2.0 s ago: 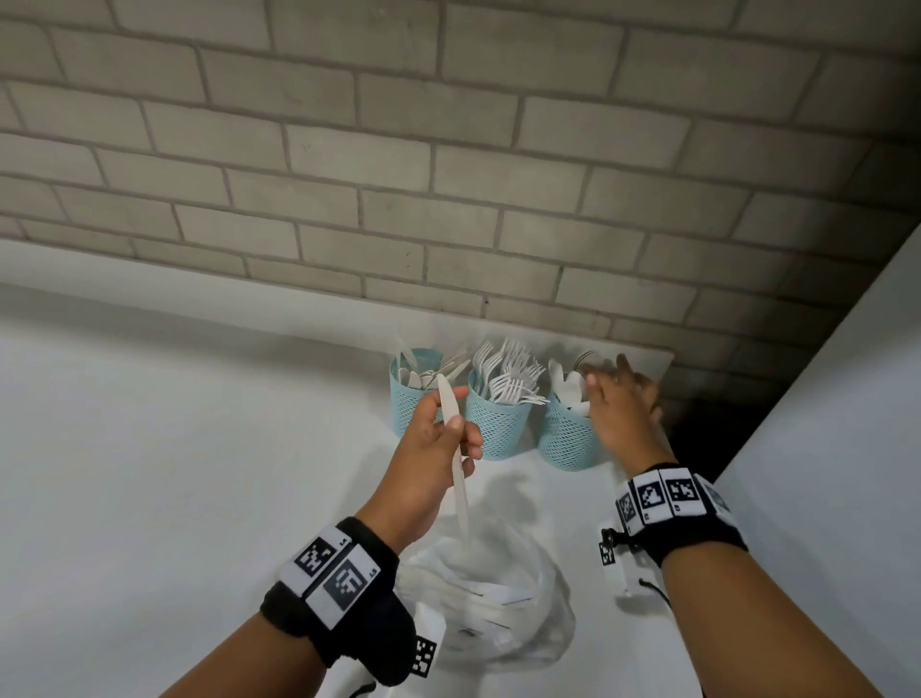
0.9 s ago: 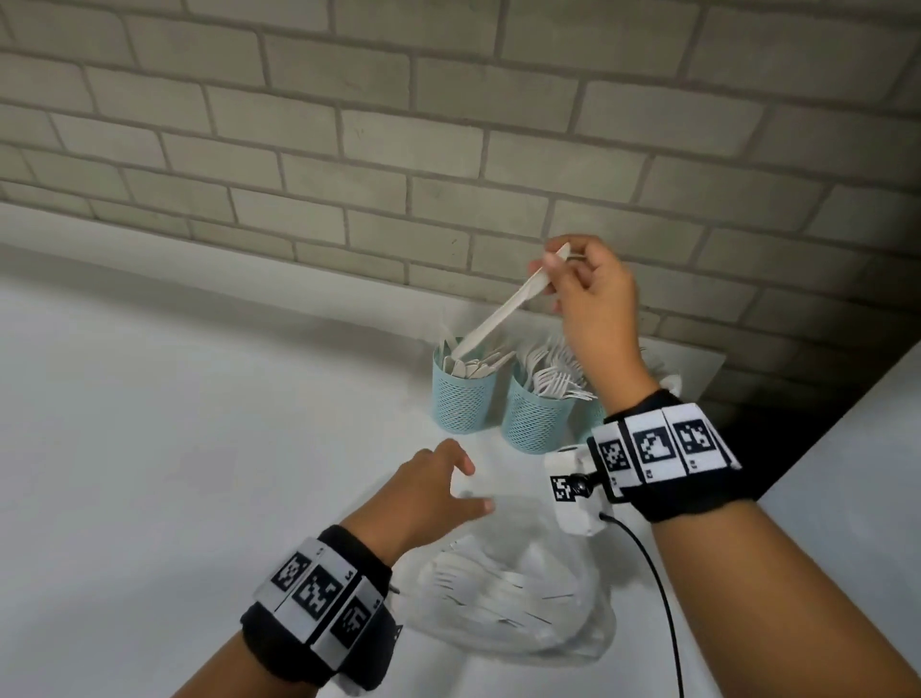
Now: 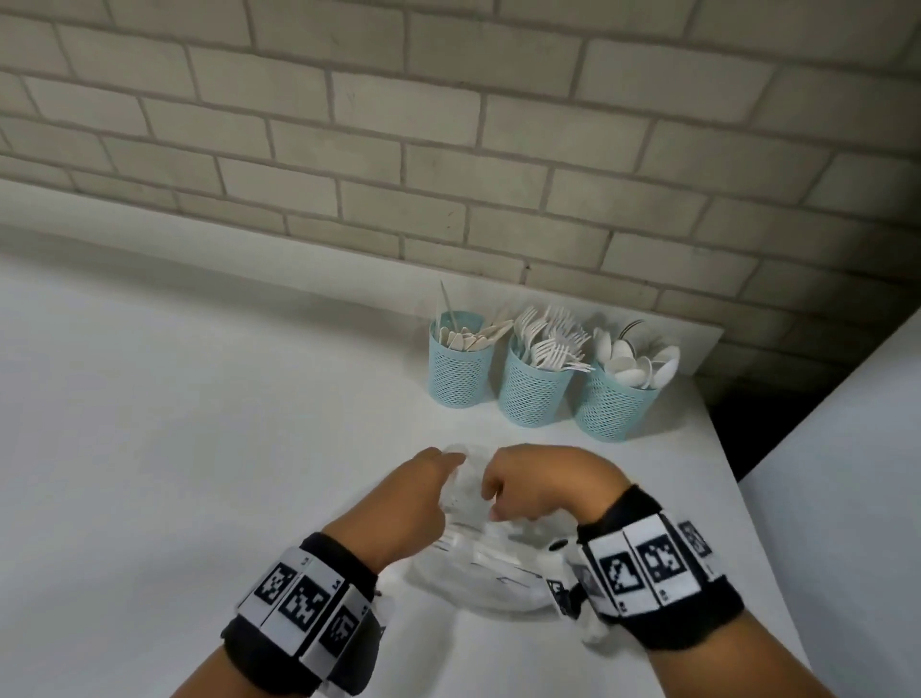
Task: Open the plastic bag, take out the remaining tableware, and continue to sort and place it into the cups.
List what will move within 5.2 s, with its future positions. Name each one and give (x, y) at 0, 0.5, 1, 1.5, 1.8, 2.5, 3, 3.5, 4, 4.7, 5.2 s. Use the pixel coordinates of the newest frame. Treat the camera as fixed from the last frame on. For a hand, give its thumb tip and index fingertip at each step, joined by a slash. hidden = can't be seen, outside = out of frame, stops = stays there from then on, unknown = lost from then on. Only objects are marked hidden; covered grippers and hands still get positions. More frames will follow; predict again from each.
clear plastic bag: (492, 554) (481, 557) (491, 543) (502, 542) (510, 536) (510, 536) (510, 536) (510, 536) (510, 536) (500, 512) (494, 495)
white plastic spoon: hidden hidden hidden (525, 503) (557, 401) (522, 396) (583, 353) hidden hidden hidden hidden
white plastic fork: hidden hidden hidden hidden (545, 395) (511, 396) (516, 386) (539, 381) (560, 340) hidden hidden
left hand: (436, 495)/(470, 442) (447, 499)/(482, 445) (452, 492)/(479, 437) (454, 497)/(469, 447) (518, 452)/(520, 448) (527, 398)/(547, 430) (513, 384)/(536, 424) (531, 386)/(556, 397) (538, 373)/(546, 384) (476, 470)/(489, 457) (453, 472)/(480, 443)
right hand: (494, 513)/(493, 507) (453, 562)/(472, 535) (485, 562)/(496, 523) (493, 481)/(497, 506) (536, 370)/(518, 380) (519, 362)/(489, 379) (632, 307)/(617, 304) (650, 322)/(644, 326) (576, 303)/(567, 294) (544, 307)/(537, 304) (437, 296)/(441, 299)

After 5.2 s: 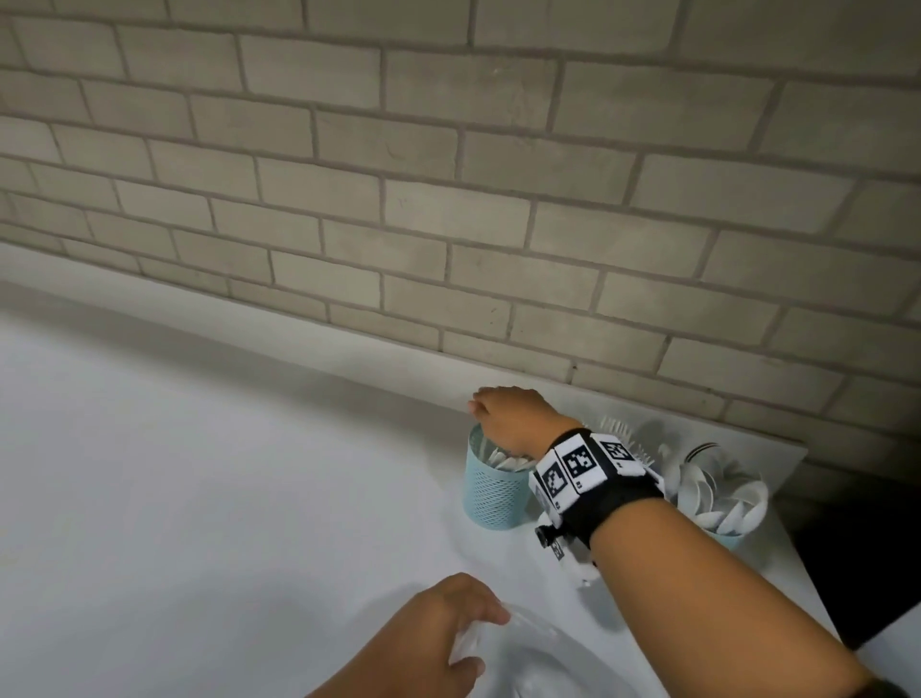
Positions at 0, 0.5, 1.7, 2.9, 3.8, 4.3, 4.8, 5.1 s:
clear plastic bag: (540, 659) (545, 685) outside outside stops
few white plastic knives: hidden hidden hidden (568, 618) (549, 609) (591, 379) (537, 396) hidden
white plastic spoon: hidden hidden hidden hidden (515, 569) (472, 529) (459, 517) (461, 518)
left hand: (494, 643)/(527, 602) (495, 645)/(527, 609) outside/(504, 652) (565, 588)/(600, 639) (540, 594)/(558, 598) (481, 534)/(508, 542) (462, 520)/(494, 534) (459, 517)/(496, 535)
right hand: (478, 405)/(481, 405) (522, 414)/(504, 410) outside (557, 538)/(540, 543) (527, 542)/(518, 537) (606, 346)/(604, 344) (539, 385)/(529, 363) (526, 385)/(511, 379)

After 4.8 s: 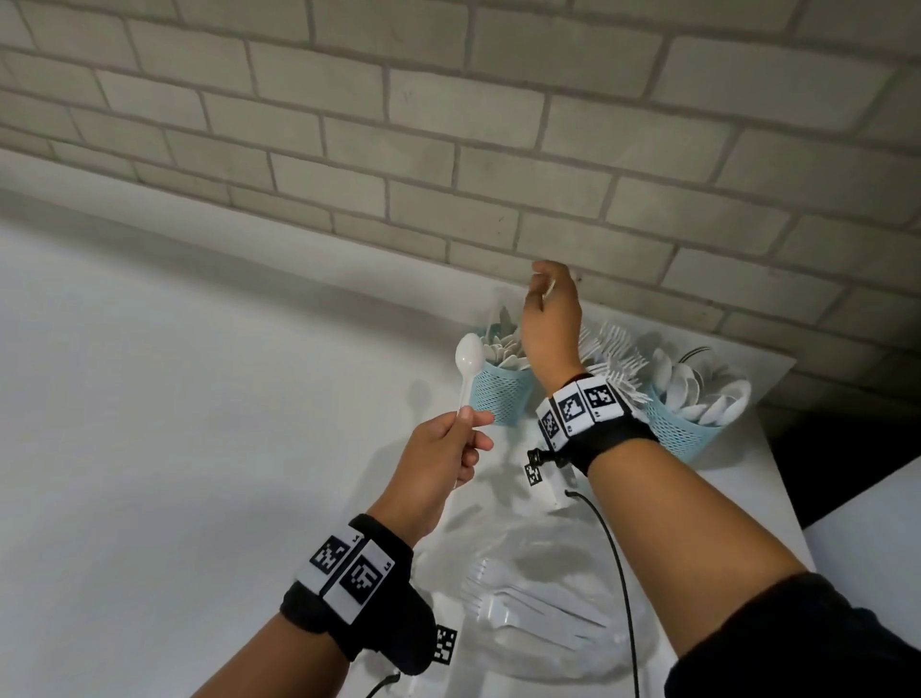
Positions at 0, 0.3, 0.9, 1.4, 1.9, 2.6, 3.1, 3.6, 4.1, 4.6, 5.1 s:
clear plastic bag: (535, 597) (535, 597) (535, 597) (535, 597) (535, 597) (512, 583) (511, 588) (514, 588) (529, 597) (554, 619) (554, 619)
white plastic spoon: (465, 402) (467, 402) (512, 404) (758, 366) hidden hidden hidden hidden hidden hidden hidden
few white plastic forks: hidden hidden hidden hidden hidden hidden hidden hidden (572, 528) (559, 450) (554, 453)
white plastic fork: hidden hidden hidden hidden hidden hidden hidden hidden hidden (532, 422) (517, 442)
white plastic spoon: hidden hidden hidden hidden hidden hidden hidden hidden hidden (553, 425) (534, 441)
left hand: (467, 404)/(496, 416) (464, 401)/(497, 417) (505, 411)/(527, 417) (547, 580)/(552, 530) (512, 551)/(535, 528) (486, 554)/(504, 474) (483, 558)/(524, 481) (479, 554)/(523, 479) (526, 555)/(519, 475) (561, 443)/(582, 462) (535, 440)/(567, 446)
right hand: (543, 288)/(535, 267) (531, 289)/(516, 283) (491, 336)/(500, 332) (855, 314)/(847, 289) (694, 377)/(687, 366) (543, 536)/(519, 548) (496, 586)/(506, 547) (519, 570)/(526, 567) (545, 518)/(533, 507) (537, 408)/(527, 405) (542, 409)/(534, 412)

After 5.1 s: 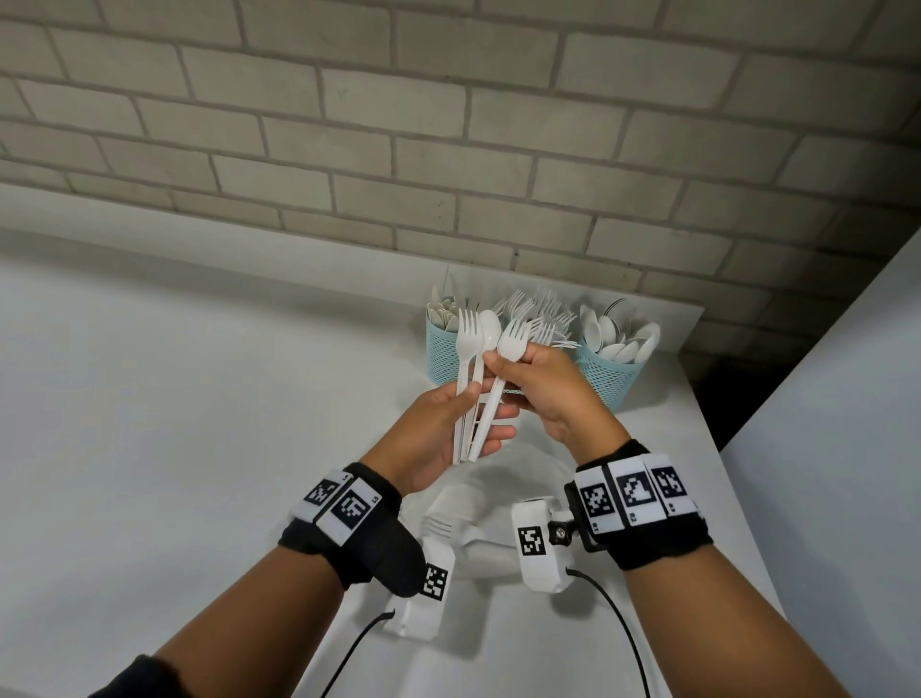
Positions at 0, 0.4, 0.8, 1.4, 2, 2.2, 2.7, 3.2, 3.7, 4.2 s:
clear plastic bag: (482, 518) (482, 518) (482, 518) (482, 518) (482, 518) (482, 518) (482, 518) (482, 518) (482, 518) (458, 533)
few white plastic forks: (497, 390) (504, 377) (580, 274) (534, 316) hidden hidden hidden hidden hidden hidden
white plastic fork: (463, 383) (461, 380) (462, 366) (482, 349) (557, 258) (537, 305) hidden hidden hidden hidden
white plastic spoon: (478, 380) (473, 378) (474, 366) (463, 343) (471, 351) (478, 353) (500, 356) (636, 308) hidden hidden
left hand: (478, 379)/(505, 381) (475, 379)/(494, 382) (470, 361)/(495, 370) (480, 343)/(491, 356) (476, 345)/(497, 348) (471, 341)/(502, 352) (491, 359)/(505, 361) (459, 484)/(468, 452) (445, 452)/(473, 457) (433, 532)/(459, 455)
right hand: (483, 355)/(477, 358) (510, 349)/(533, 321) (587, 254)/(620, 219) (527, 303)/(535, 292) (600, 225)/(595, 218) (548, 281)/(543, 285) (511, 307)/(504, 293) (691, 265)/(683, 250) (612, 340)/(601, 331) (462, 514)/(440, 507)

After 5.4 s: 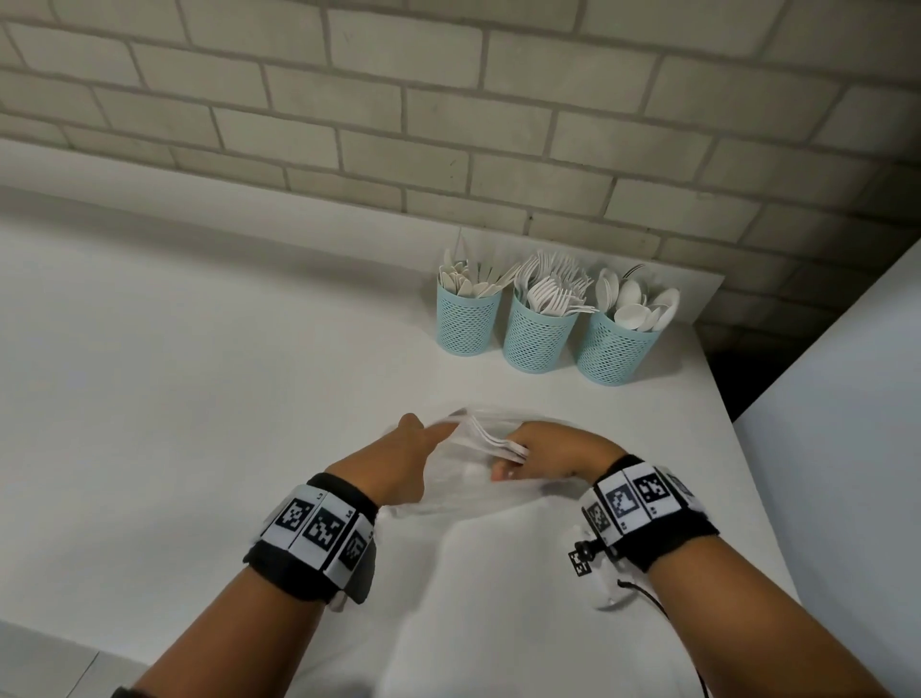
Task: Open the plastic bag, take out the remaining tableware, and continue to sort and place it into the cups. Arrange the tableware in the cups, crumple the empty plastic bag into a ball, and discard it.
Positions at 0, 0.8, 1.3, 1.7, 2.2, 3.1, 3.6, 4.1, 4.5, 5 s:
clear plastic bag: (472, 468) (495, 476) stops
few white plastic forks: (501, 446) (535, 356) (510, 358) (511, 346) (512, 346) (552, 268) hidden hidden hidden hidden
white plastic knife: hidden (526, 348) (492, 346) (487, 353) (486, 337) (470, 325) (465, 313) (534, 226) (486, 260) hidden
left hand: (406, 475)/(464, 413) (517, 386)/(512, 379) (512, 358)/(531, 371) (507, 353)/(524, 368) (494, 327)/(518, 341) (472, 312)/(497, 326) (470, 309)/(491, 307) (454, 285)/(444, 277) (494, 325)/(422, 260) (475, 325)/(450, 290)
right hand: (500, 478)/(490, 484) (507, 329)/(473, 338) (495, 308)/(469, 330) (502, 317)/(511, 316) (523, 305)/(524, 292) (566, 248)/(561, 253) (526, 260)/(541, 237) (570, 179)/(564, 174) (497, 226)/(485, 229) (453, 299)/(489, 268)

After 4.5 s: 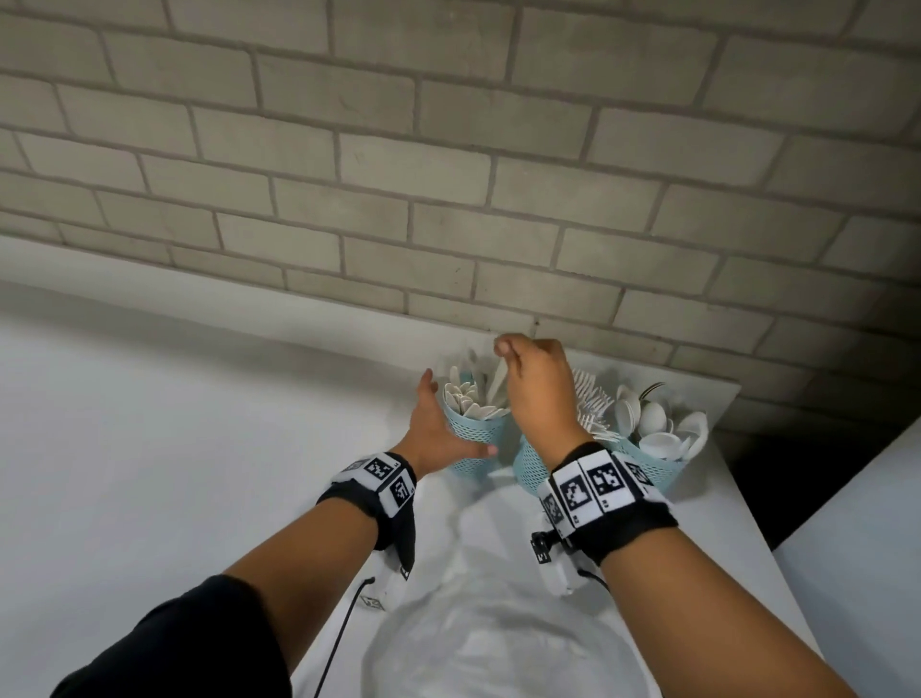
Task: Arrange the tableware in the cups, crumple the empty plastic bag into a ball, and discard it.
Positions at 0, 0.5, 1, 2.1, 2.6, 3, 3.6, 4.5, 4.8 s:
light blue mesh cup of knives: (475, 436) (463, 445) (457, 438) (450, 434) (455, 430) (457, 424) (466, 426) stops
light blue mesh cup of forks: (535, 463) (535, 463) (535, 463) (535, 463) (535, 463) (535, 463) (535, 463) (558, 455) (555, 465)
large bunch of white plastic knives: (472, 396) (472, 396) (438, 378) (448, 379) (471, 372) (471, 370) (469, 378) stops
left hand: (507, 452)/(426, 372) (484, 450)/(455, 403) (489, 451)/(467, 399) (486, 452)/(453, 400) (487, 448)/(452, 396) (488, 443)/(455, 391) (480, 445)/(450, 408) (586, 466)/(532, 399) (583, 472)/(541, 403)
right hand: (509, 346)/(496, 347) (463, 430)/(501, 391) (392, 400)/(473, 318) (433, 375)/(443, 366) (445, 360)/(517, 318) (467, 351)/(475, 332) (473, 339)/(490, 306) (596, 419)/(600, 413) (587, 401)/(581, 392)

